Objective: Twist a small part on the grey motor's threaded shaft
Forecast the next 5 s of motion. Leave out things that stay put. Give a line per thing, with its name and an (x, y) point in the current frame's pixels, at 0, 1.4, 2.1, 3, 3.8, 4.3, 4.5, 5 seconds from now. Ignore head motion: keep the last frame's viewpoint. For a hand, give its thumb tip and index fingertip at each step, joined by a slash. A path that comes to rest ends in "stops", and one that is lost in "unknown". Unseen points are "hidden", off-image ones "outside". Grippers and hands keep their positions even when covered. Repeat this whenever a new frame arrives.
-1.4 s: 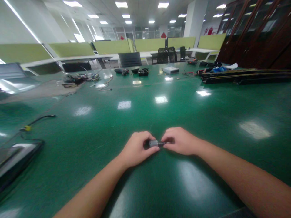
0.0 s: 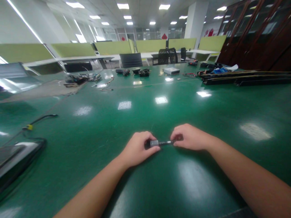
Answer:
small dark nut: (173, 142) (163, 143) (166, 143) (173, 141) (162, 143) stops
right hand: (175, 144)/(172, 142) (165, 146)/(162, 145) (168, 146)/(165, 145) (175, 145)/(172, 143) (164, 146)/(160, 145) stops

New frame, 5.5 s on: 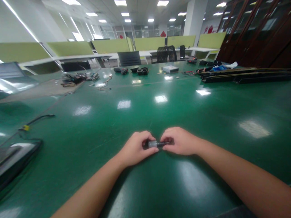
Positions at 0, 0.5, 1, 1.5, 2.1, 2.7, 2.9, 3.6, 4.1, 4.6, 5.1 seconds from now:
small dark nut: (162, 144) (164, 143) (167, 143) (172, 141) (159, 143) (160, 143) (160, 143) (161, 143) (163, 143) (165, 143) (172, 140)
right hand: (164, 148)/(162, 145) (166, 146)/(165, 145) (169, 146)/(167, 144) (175, 144)/(172, 143) (163, 147)/(161, 145) (162, 146)/(159, 144) (162, 146)/(159, 144) (162, 146)/(160, 145) (166, 147)/(163, 145) (168, 145)/(166, 144) (175, 142)/(172, 141)

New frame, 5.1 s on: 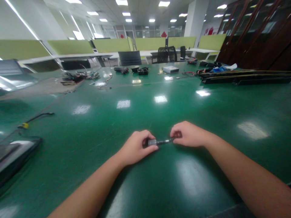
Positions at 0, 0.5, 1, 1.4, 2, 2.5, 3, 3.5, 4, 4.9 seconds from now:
small dark nut: (172, 139) (170, 139) (160, 143) (159, 143) (160, 143) (162, 143) (165, 142) (168, 142) (172, 141) (161, 143)
right hand: (175, 141)/(172, 140) (172, 143)/(169, 141) (160, 146)/(158, 144) (161, 146)/(159, 145) (163, 146)/(160, 145) (165, 146)/(162, 144) (167, 146)/(165, 144) (171, 144)/(169, 143) (175, 143)/(172, 141) (162, 147)/(160, 145)

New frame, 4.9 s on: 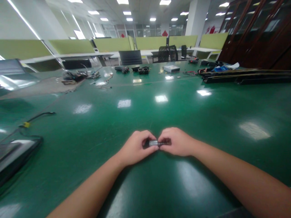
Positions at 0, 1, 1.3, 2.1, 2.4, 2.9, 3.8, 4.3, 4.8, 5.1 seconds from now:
small dark nut: (160, 144) (161, 144) (162, 144) (164, 143) (165, 143) (170, 141) (159, 143) stops
right hand: (161, 147)/(159, 146) (163, 147)/(161, 146) (164, 147)/(162, 146) (167, 146)/(165, 145) (167, 146)/(166, 145) (172, 144)/(169, 143) (161, 147)/(159, 145) (162, 147)/(159, 146) stops

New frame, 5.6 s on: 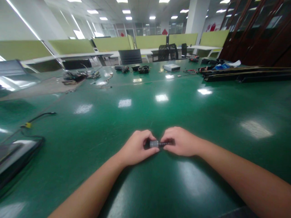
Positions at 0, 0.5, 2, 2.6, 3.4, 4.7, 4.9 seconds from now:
small dark nut: (162, 144) (163, 144) (167, 143) (170, 143) (168, 142) (161, 144) (161, 144)
right hand: (165, 148)/(162, 147) (165, 148)/(163, 146) (168, 147)/(168, 146) (173, 146)/(171, 145) (168, 147)/(167, 145) (162, 148)/(160, 146) (163, 148)/(161, 147)

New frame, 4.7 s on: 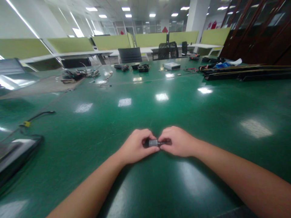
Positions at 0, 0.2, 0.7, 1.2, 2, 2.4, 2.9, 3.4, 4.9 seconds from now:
small dark nut: (160, 144) (160, 143) (162, 143) (163, 143) (164, 143) (165, 143) (169, 142) (169, 142) (160, 141)
right hand: (161, 147)/(159, 146) (162, 147)/(160, 146) (164, 147)/(162, 146) (165, 147)/(163, 145) (165, 147)/(163, 145) (167, 147)/(165, 146) (172, 146)/(170, 146) (170, 146)/(168, 145) (161, 146)/(158, 142)

